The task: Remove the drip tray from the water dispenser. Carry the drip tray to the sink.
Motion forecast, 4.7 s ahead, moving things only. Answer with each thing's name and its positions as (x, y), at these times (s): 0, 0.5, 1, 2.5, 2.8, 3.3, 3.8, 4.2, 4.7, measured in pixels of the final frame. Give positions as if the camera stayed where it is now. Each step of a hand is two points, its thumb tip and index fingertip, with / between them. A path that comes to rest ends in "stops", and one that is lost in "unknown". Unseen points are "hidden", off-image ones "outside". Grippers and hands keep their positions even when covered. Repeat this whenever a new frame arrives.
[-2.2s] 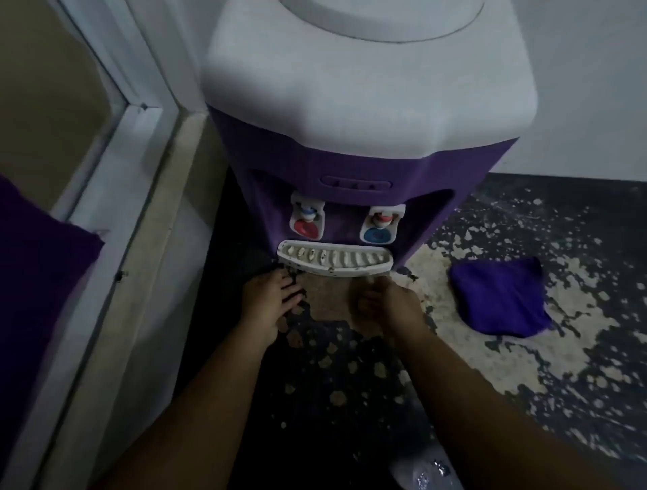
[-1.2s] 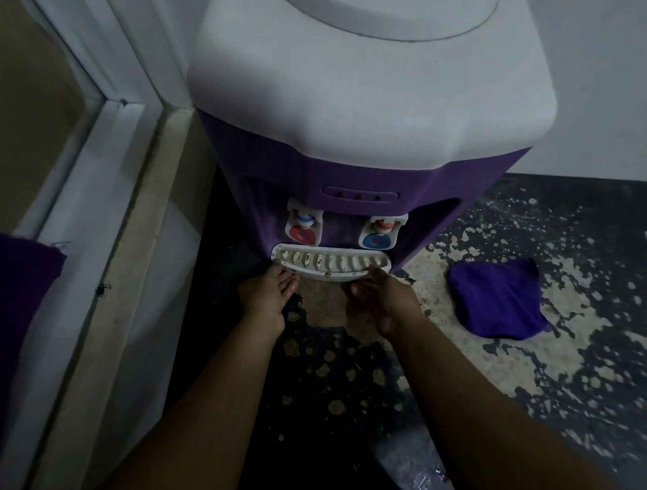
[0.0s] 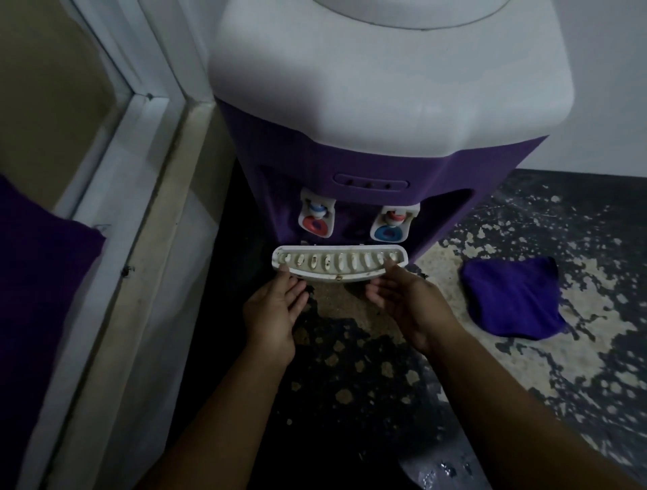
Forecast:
white slotted drip tray: (340, 262) (337, 281) (305, 423) hidden hidden hidden hidden hidden hidden
left hand: (288, 265)/(293, 270) (272, 294)/(280, 294) outside/(235, 468) unknown
right hand: (386, 261)/(374, 270) (397, 275)/(378, 279) (371, 362)/(350, 368) unknown

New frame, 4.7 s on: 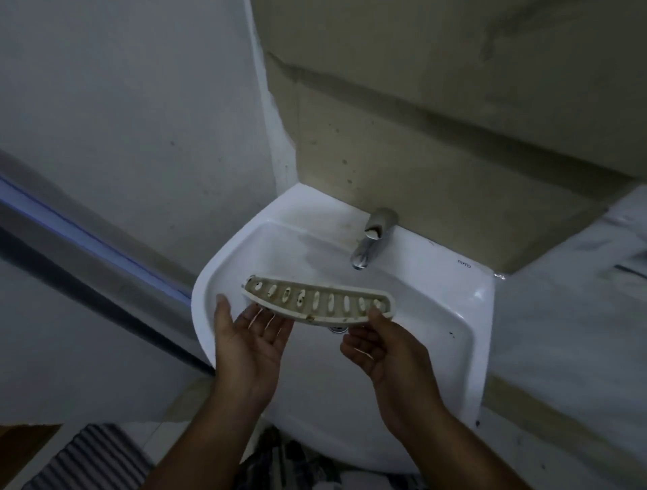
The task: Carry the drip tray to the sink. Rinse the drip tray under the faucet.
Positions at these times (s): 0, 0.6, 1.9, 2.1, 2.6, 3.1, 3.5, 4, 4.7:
white slotted drip tray: (316, 301) (300, 290) (307, 262) (307, 267) (299, 282) (332, 305) (357, 329) (362, 345) (352, 342)
left hand: (231, 294)/(267, 295) (253, 264)/(292, 267) (290, 237)/(316, 244) (282, 231)/(310, 242) (251, 256)/(281, 249) (291, 271)/(315, 271) (324, 279)/(356, 296) (339, 285)/(364, 309) (331, 281)/(359, 304)
right hand: (371, 313)/(356, 321) (345, 308)/(331, 318) (365, 354)/(354, 358) (367, 355)/(355, 358) (376, 349)/(361, 352) (391, 249)/(372, 250) (382, 226)/(367, 236) (396, 236)/(386, 244) (346, 286)/(340, 302)

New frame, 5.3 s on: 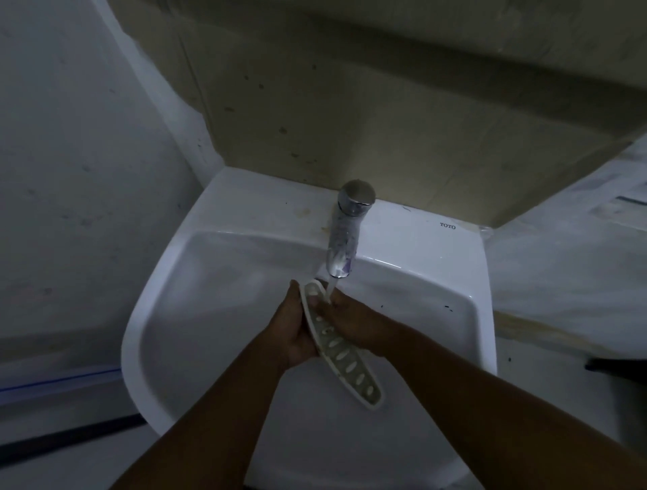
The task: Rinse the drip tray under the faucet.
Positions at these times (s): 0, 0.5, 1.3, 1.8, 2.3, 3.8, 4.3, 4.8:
white slotted drip tray: (339, 347) (335, 341) (330, 319) (322, 311) (321, 306) (312, 315) (312, 311) (316, 302)
left hand: (296, 279)/(335, 296) (289, 278)/(328, 293) (286, 264)/(332, 280) (267, 265)/(316, 275) (264, 264)/(313, 268) unknown
right hand: (305, 293)/(306, 282) (307, 299)/(303, 282) (319, 287)/(317, 287) (323, 297)/(342, 328) (337, 287)/(324, 313) (317, 306)/(330, 317) (330, 310)/(327, 299) (338, 283)/(347, 313)

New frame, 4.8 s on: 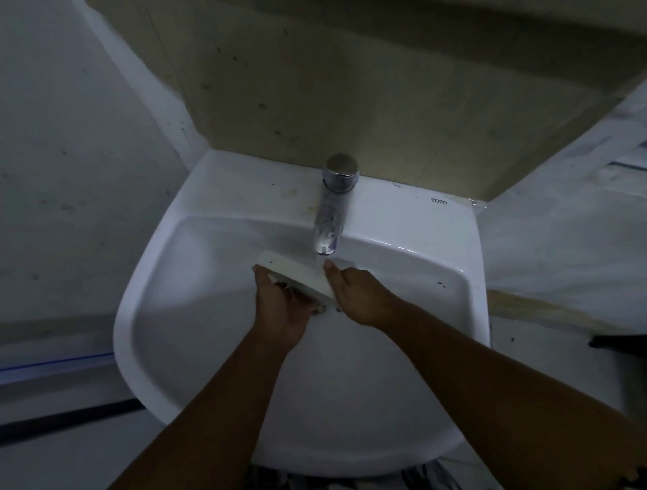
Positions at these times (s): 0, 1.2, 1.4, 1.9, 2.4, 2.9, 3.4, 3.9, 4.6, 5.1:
white slotted drip tray: (308, 283) (292, 290) (295, 290) (312, 296) (316, 298) (318, 303) (323, 308) (328, 301) (316, 299) (306, 298)
left hand: (260, 265)/(299, 262) (274, 251)/(279, 268) (278, 258)/(285, 265) (269, 256)/(289, 265) (297, 269)/(322, 269) (274, 266)/(307, 272) (263, 261)/(301, 259) (288, 267)/(317, 273) (270, 263)/(302, 271) (273, 241)/(295, 257)
right hand: (328, 263)/(340, 293) (324, 277)/(329, 293) (308, 267)/(300, 258) (318, 304)/(312, 291) (318, 289)/(326, 282) (315, 297)/(327, 291) (328, 337)/(334, 333) (330, 323)/(347, 310) (331, 291)/(334, 285) (308, 288)/(301, 303)

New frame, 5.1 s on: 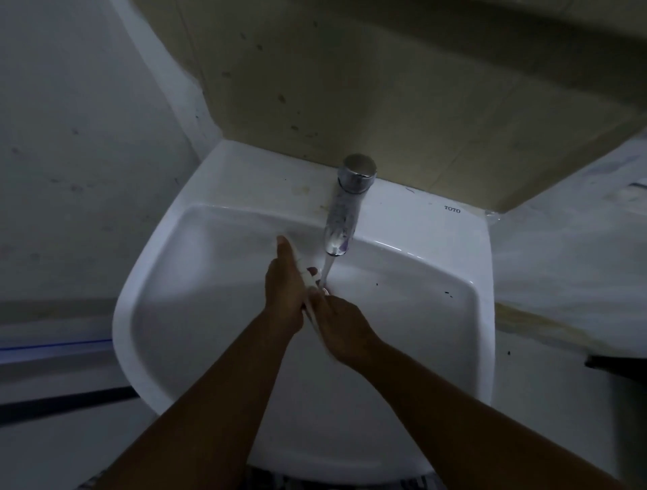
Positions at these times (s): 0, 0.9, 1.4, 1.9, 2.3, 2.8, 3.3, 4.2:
white slotted drip tray: (310, 298) (318, 303) (324, 299) (309, 298) (304, 285) (306, 291) (313, 316) (321, 310)
left hand: (281, 237)/(302, 255) (298, 241)/(316, 268) (285, 247)/(327, 264) (272, 254)/(311, 261) (277, 257)/(314, 265) (278, 252)/(317, 262) (281, 259)/(322, 270) (281, 258)/(327, 268)
right hand: (313, 287)/(305, 302) (314, 276)/(322, 310) (322, 290)/(315, 333) (317, 294)/(313, 293) (310, 288)/(316, 299) (319, 294)/(311, 281) (317, 298)/(308, 294) (320, 274)/(315, 278)

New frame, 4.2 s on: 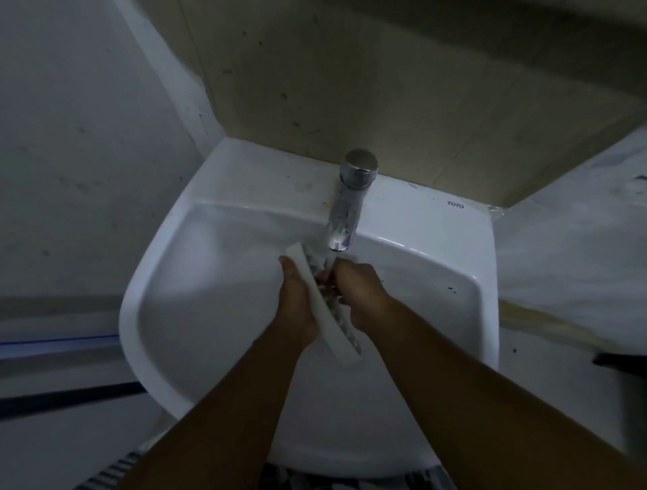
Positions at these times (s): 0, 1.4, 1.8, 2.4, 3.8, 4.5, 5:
white slotted drip tray: (325, 306) (324, 334) (329, 336) (333, 327) (301, 287) (326, 340) (308, 298)
left hand: (284, 255)/(330, 264) (300, 271)/(336, 289) (294, 276)/(331, 288) (293, 272)/(332, 280) (282, 263)/(305, 269) (296, 257)/(315, 258) (274, 260)/(305, 263)
right hand: (323, 270)/(318, 275) (328, 284)/(327, 293) (321, 285)/(324, 289) (326, 264)/(325, 267) (295, 301)/(298, 266) (302, 271)/(309, 248) (308, 319)/(310, 285)

